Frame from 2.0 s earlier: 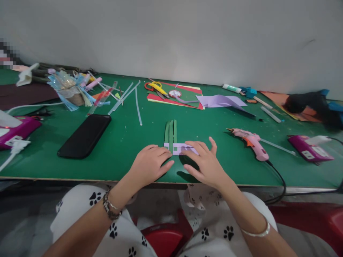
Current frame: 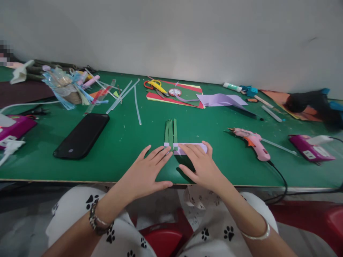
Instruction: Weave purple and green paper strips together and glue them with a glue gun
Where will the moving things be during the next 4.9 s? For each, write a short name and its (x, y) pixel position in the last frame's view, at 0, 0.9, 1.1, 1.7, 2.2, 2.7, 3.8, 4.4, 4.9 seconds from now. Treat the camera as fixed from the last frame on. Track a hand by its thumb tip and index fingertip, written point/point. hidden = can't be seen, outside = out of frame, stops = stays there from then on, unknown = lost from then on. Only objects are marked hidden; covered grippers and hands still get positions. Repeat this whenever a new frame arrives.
left hand: (174, 183)/(173, 154) (172, 182)/(172, 154) (172, 182)/(172, 154) (173, 165)/(168, 142) (173, 164)/(167, 142) (172, 163)/(169, 141) (165, 155)/(167, 149) (167, 153)/(166, 143) (166, 156)/(167, 142)
right hand: (181, 163)/(177, 148) (182, 162)/(177, 155) (181, 162)/(176, 156) (182, 148)/(173, 141) (171, 154)/(168, 140) (170, 154)/(168, 140) (195, 141)/(195, 147) (190, 146)/(188, 145) (191, 146)/(186, 144)

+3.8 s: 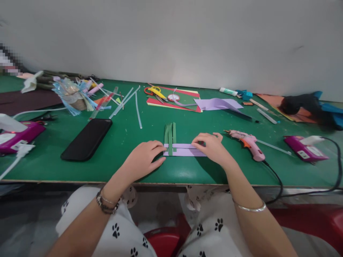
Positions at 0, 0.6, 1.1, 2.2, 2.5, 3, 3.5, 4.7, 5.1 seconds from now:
left hand: (165, 156)/(166, 151) (166, 155)/(165, 146) (165, 157)/(166, 144) (163, 158)/(165, 146) (176, 167)/(173, 149) (175, 153)/(172, 146) (166, 143)/(166, 148) stops
right hand: (193, 143)/(193, 149) (188, 147)/(187, 147) (189, 147)/(185, 146) (192, 147)/(185, 143) (192, 145)/(188, 138) (185, 137)/(180, 132) (179, 141)/(174, 132) (184, 147)/(177, 144) (191, 147)/(186, 143)

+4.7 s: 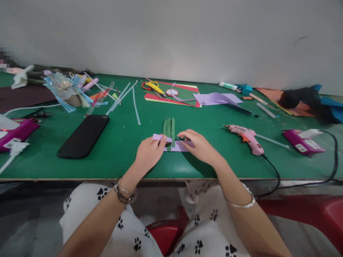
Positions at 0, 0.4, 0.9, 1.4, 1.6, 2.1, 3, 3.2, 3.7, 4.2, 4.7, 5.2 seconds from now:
pink hot glue gun: (247, 135) (247, 135) (248, 135) (229, 127) (221, 123) (197, 129) (200, 128) (218, 123) (232, 129) (242, 133) stops
left hand: (163, 138)/(165, 143) (163, 138)/(167, 144) (163, 137)/(166, 143) (156, 136)/(159, 141) (156, 138)/(158, 141) (152, 138)/(153, 142) (154, 138)/(155, 143) (156, 137)/(156, 143) (164, 145)/(167, 140) (163, 147)/(164, 140) (165, 153)/(164, 141) (163, 150)/(160, 147)
right hand: (183, 142)/(176, 140) (190, 142)/(185, 139) (245, 140)/(254, 143) unknown

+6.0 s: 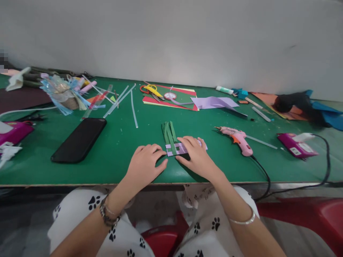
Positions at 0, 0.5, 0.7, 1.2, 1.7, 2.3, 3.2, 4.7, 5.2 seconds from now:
left hand: (164, 157)/(165, 155) (166, 158)/(168, 153) (162, 150)/(168, 139) (165, 154)/(171, 144) (165, 159)/(174, 151) (165, 160)/(174, 152) (166, 160)/(174, 152) (167, 160)/(173, 152) (175, 168)/(177, 151)
right hand: (179, 154)/(178, 141) (182, 153)/(186, 150) (171, 156)/(180, 148) (174, 154)/(178, 147) (176, 153)/(178, 147) (180, 152)/(182, 146) (183, 154)/(179, 151) (184, 158)/(179, 150) (180, 159)/(178, 144)

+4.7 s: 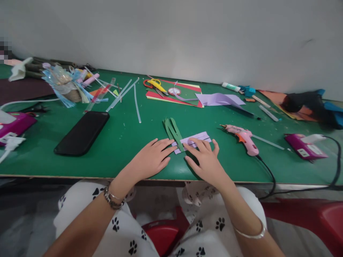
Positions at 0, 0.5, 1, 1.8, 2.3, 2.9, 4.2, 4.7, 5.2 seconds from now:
woven purple and green paper strips: (182, 141) (181, 141) (181, 141) (181, 142) (181, 142) (185, 146) (187, 147) stops
left hand: (169, 156)/(176, 149) (177, 165)/(180, 148) (173, 155)/(174, 139) (170, 164)/(174, 150) (172, 152)/(171, 139) (169, 156)/(171, 141) (170, 149)/(169, 135) (170, 150)/(170, 141) (171, 148)/(171, 143)
right hand: (187, 155)/(182, 147) (183, 156)/(181, 141) (181, 158)/(179, 143) (181, 158)/(179, 145) (187, 152)/(186, 135) (188, 153)/(187, 149) (196, 156)/(192, 150) (194, 157)/(196, 159) (189, 162)/(190, 159)

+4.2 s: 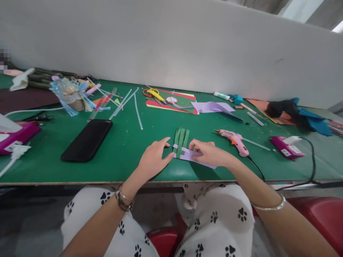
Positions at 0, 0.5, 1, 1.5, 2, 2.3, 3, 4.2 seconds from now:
woven purple and green paper strips: (186, 151) (187, 154) (187, 153) (188, 155) (188, 156) (186, 154) (182, 148) (183, 138)
left hand: (171, 153)/(169, 140) (171, 153)/(170, 146) (172, 152)/(171, 148) (179, 166)/(180, 153) (181, 171)/(181, 155) (181, 170)/(181, 153) (177, 165)/(178, 151) unknown
right hand: (194, 158)/(190, 153) (193, 159)/(195, 162) (188, 163)/(190, 161) (190, 168)/(194, 168) (195, 165)/(197, 162) (197, 161)/(199, 156) (187, 144)/(186, 147) (186, 132)/(183, 135)

